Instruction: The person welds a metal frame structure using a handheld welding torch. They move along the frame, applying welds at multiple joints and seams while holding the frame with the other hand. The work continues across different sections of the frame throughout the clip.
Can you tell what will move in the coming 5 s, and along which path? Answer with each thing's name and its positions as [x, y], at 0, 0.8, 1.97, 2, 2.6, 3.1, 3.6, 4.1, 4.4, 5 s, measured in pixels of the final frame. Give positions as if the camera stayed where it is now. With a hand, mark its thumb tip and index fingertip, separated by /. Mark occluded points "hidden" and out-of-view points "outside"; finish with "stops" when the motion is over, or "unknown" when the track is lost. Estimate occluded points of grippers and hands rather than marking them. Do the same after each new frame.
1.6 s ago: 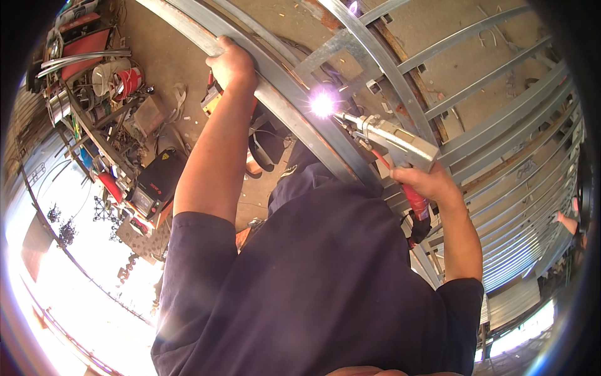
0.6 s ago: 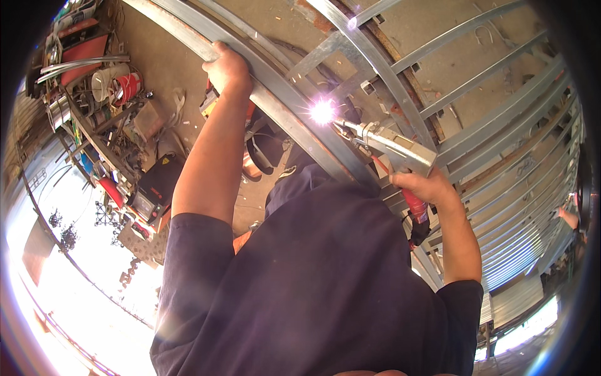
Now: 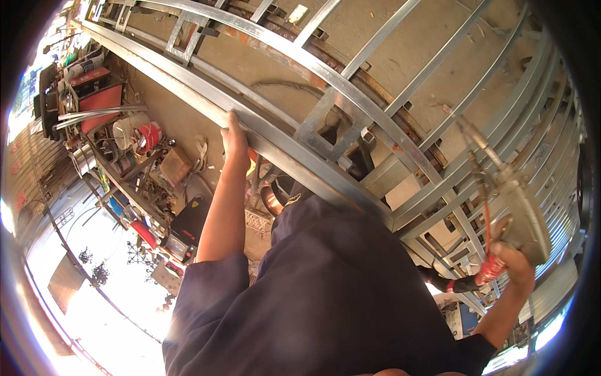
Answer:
handheld welding torch: [515, 202] [390, 58] [388, 62] [387, 62] [403, 67] [430, 104] [428, 103] [429, 106] [432, 107] [451, 121]
left hand: [231, 110]/[233, 123] [335, 14]/[324, 13] [323, 20]/[319, 24] [324, 19]/[321, 22] [329, 15]/[322, 11] [381, 44]/[372, 35] [381, 46]/[373, 35] [383, 45]/[374, 37] [383, 45]/[375, 40] [381, 38]/[374, 28]
right hand: [495, 247]/[500, 211] [391, 87]/[380, 74] [387, 90]/[379, 80] [387, 91]/[379, 81] [406, 99]/[397, 86] [432, 134]/[424, 118] [430, 132]/[421, 116] [431, 135]/[423, 120] [433, 138]/[426, 125] [451, 154]/[442, 133]

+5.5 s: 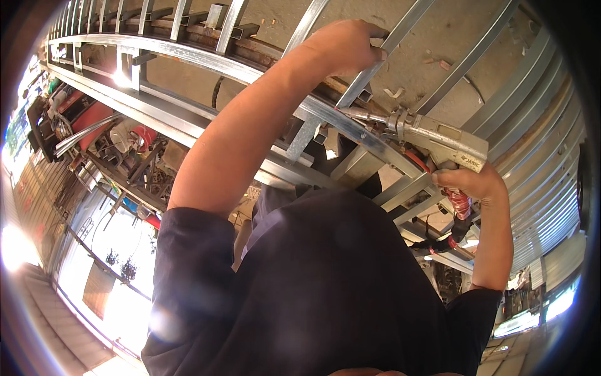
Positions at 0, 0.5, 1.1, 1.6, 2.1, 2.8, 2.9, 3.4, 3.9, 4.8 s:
handheld welding torch: [439, 139] [439, 140] [442, 142] [446, 147] [468, 173] [463, 174] [463, 174] [463, 174] [465, 176] [398, 236]
left hand: [383, 56]/[382, 34] [384, 57]/[383, 38] [383, 56]/[385, 38] [383, 55]/[381, 36] [429, 98]/[425, 74] [426, 100]/[417, 71] [425, 100]/[417, 71] [426, 99]/[421, 77] [429, 102]/[421, 79] [346, 192]/[337, 178]
right hand: [437, 181]/[432, 156] [436, 180]/[428, 154] [437, 182]/[432, 158] [441, 187]/[437, 161] [459, 207]/[458, 184] [457, 205]/[450, 176] [457, 205]/[450, 175] [456, 206]/[451, 177] [457, 208]/[453, 185] [381, 246]/[411, 230]

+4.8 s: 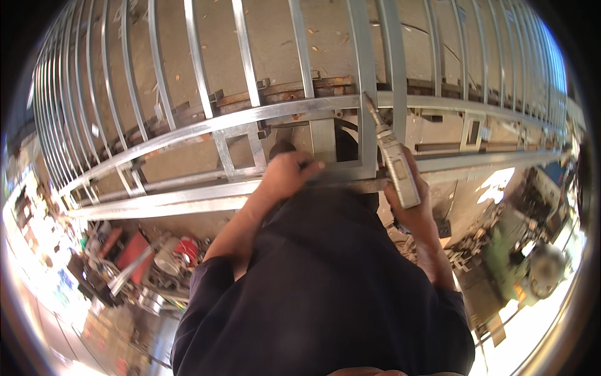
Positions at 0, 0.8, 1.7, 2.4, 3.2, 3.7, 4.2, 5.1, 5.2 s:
handheld welding torch: [395, 164] [353, 164] [353, 167] [354, 171] [361, 188] [429, 216] [440, 206] [450, 201] [455, 205]
left hand: [320, 164]/[311, 162] [285, 200]/[286, 188] [261, 200]/[261, 198] [263, 201]/[261, 198] [263, 198]/[260, 196] [314, 184]/[309, 168] [352, 159]/[339, 148] [326, 185]/[300, 155] [328, 184]/[300, 156]
right hand: [390, 186]/[401, 149] [339, 179]/[370, 153] [338, 182]/[370, 155] [337, 185]/[371, 158] [343, 201]/[374, 176] [400, 222]/[417, 209] [429, 216]/[446, 193] [432, 215]/[437, 203] [432, 221]/[440, 204]

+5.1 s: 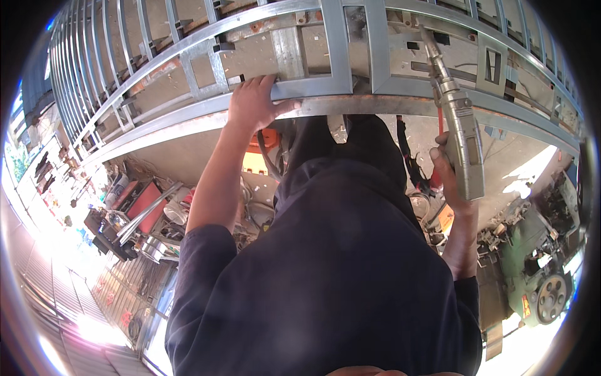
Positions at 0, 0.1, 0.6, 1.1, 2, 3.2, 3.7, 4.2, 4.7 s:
handheld welding torch: [461, 136] [466, 137] [516, 142] outside [304, 17] [307, 25] [301, 24] [296, 24] [308, 22]
left hand: [299, 106]/[272, 75] [301, 106]/[274, 77] [304, 105]/[276, 80] [309, 95]/[283, 81] [315, 101]/[287, 88] [314, 101]/[288, 87] [315, 101]/[289, 86] [298, 92]/[289, 87] [295, 91]/[289, 89]
right hand: [434, 153]/[442, 136] [432, 157]/[443, 133] [483, 178]/[492, 114] outside [285, 35]/[330, 36] [288, 46]/[330, 44] [281, 45]/[326, 41] [274, 46]/[322, 41] [286, 41]/[335, 39]

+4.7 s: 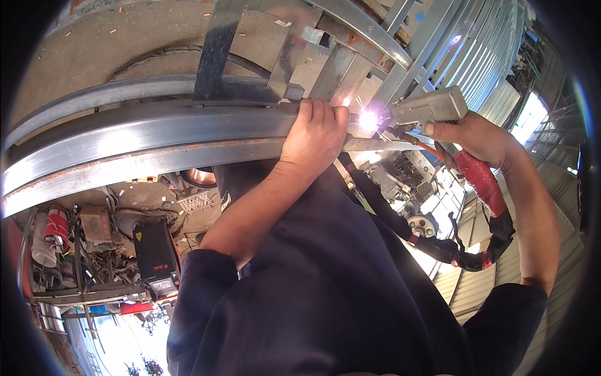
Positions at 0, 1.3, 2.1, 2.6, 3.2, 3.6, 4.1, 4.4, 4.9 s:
handheld welding torch: [430, 110] [434, 169] [383, 179] [383, 177] [384, 178] [385, 179] stops
left hand: [330, 121]/[329, 118] [332, 124]/[321, 99] [374, 177]/[363, 141] [373, 174]/[363, 140] [376, 176]/[363, 140] [375, 177]/[363, 141] [375, 181]/[363, 144] stops
right hand: [429, 129]/[422, 122] [422, 193]/[425, 176] [375, 191]/[392, 167] [377, 187]/[389, 164] [379, 188]/[391, 164] [380, 189]/[391, 166] stops

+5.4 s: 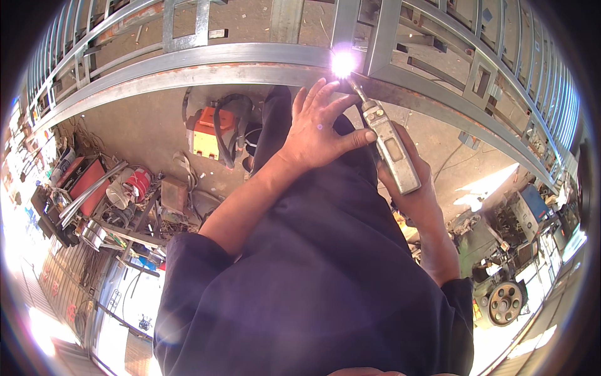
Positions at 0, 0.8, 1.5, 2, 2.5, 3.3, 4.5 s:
handheld welding torch: [391, 146] [392, 147] [395, 149] [415, 137] [416, 123] [418, 121] [420, 129]
left hand: [372, 144]/[354, 97] [373, 143]/[353, 96] [376, 146]/[356, 100] [263, 49]/[241, 44] [254, 41]/[239, 40] stops
right hand: [383, 165]/[394, 120] [385, 165]/[396, 120] [389, 168]/[397, 124] [405, 162]/[412, 121] [406, 148]/[407, 123] [409, 148]/[407, 117] [411, 156]/[411, 122]

